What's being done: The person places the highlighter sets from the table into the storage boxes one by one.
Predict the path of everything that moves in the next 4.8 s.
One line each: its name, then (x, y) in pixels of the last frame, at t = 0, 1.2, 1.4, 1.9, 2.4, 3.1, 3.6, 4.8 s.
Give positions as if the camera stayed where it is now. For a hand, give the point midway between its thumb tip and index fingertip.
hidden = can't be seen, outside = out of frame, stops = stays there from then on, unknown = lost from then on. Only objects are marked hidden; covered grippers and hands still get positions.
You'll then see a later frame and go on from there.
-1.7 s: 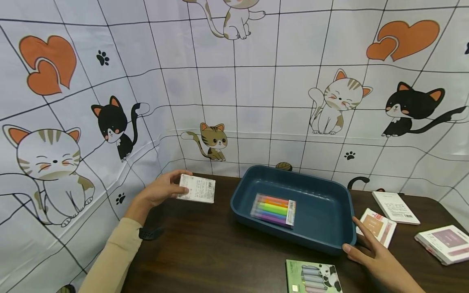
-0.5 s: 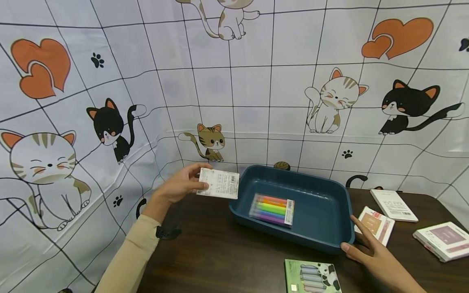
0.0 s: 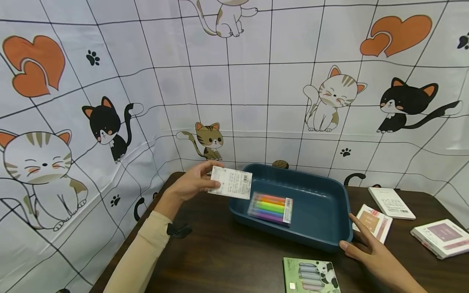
white highlighter pack with barcode label: (231, 182) (258, 194) (260, 195) (266, 202) (269, 204) (273, 213) stops
left hand: (221, 176) (248, 185) (250, 187) (257, 192) (261, 195) (261, 191) (257, 185) (228, 182)

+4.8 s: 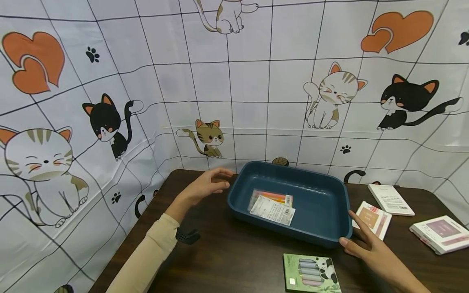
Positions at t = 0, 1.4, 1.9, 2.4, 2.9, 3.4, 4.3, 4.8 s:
left hand: (228, 179) (229, 186) stops
right hand: (341, 222) (341, 223) (341, 223) (342, 223) (341, 222) (342, 222) (363, 223) (373, 221)

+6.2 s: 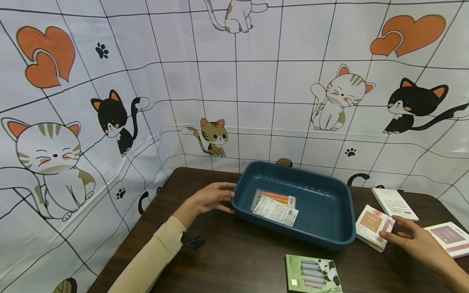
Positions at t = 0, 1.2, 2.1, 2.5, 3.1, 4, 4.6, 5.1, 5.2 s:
white highlighter box with orange square: (374, 226) (375, 226) (376, 225) (377, 224) (378, 225) (387, 220) (394, 209) (374, 201) (367, 200)
right hand: (384, 221) (377, 220) (377, 219) (376, 220) (379, 218) (394, 212) (405, 202) (382, 193) (374, 191)

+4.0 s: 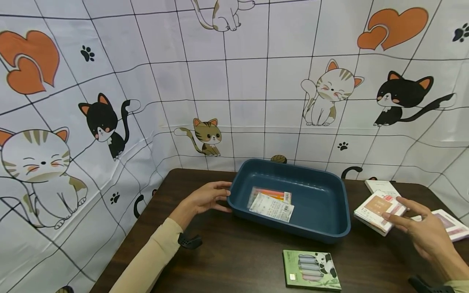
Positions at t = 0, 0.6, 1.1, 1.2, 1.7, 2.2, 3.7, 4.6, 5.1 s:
white highlighter box with orange square: (380, 212) (386, 200) (367, 194) (361, 193) (340, 193) (326, 198) (312, 210) stops
right hand: (387, 203) (396, 193) (374, 186) (366, 184) (344, 184) (331, 188) (315, 187) (324, 190) (343, 190)

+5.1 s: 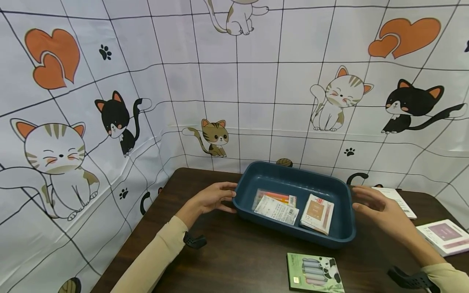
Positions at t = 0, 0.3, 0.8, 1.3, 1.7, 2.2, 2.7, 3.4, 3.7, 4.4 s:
right hand: (349, 195) (359, 197) (375, 207) (381, 213) (382, 213) (383, 211) (385, 210) (384, 204) stops

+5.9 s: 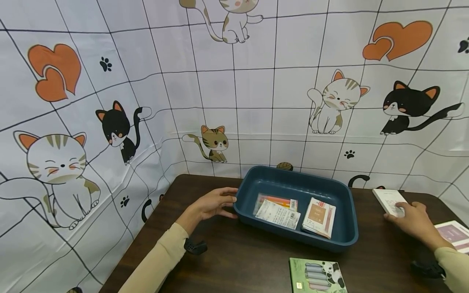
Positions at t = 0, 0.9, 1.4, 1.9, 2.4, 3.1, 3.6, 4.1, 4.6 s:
white highlighter box with printed text: (391, 203) (391, 203) (392, 202) (393, 201) (396, 190) (369, 184) (352, 183) (336, 185) (318, 189)
right hand: (389, 208) (391, 210) (392, 208) (393, 206) (396, 197) (370, 192) (354, 192) (339, 192) (323, 195)

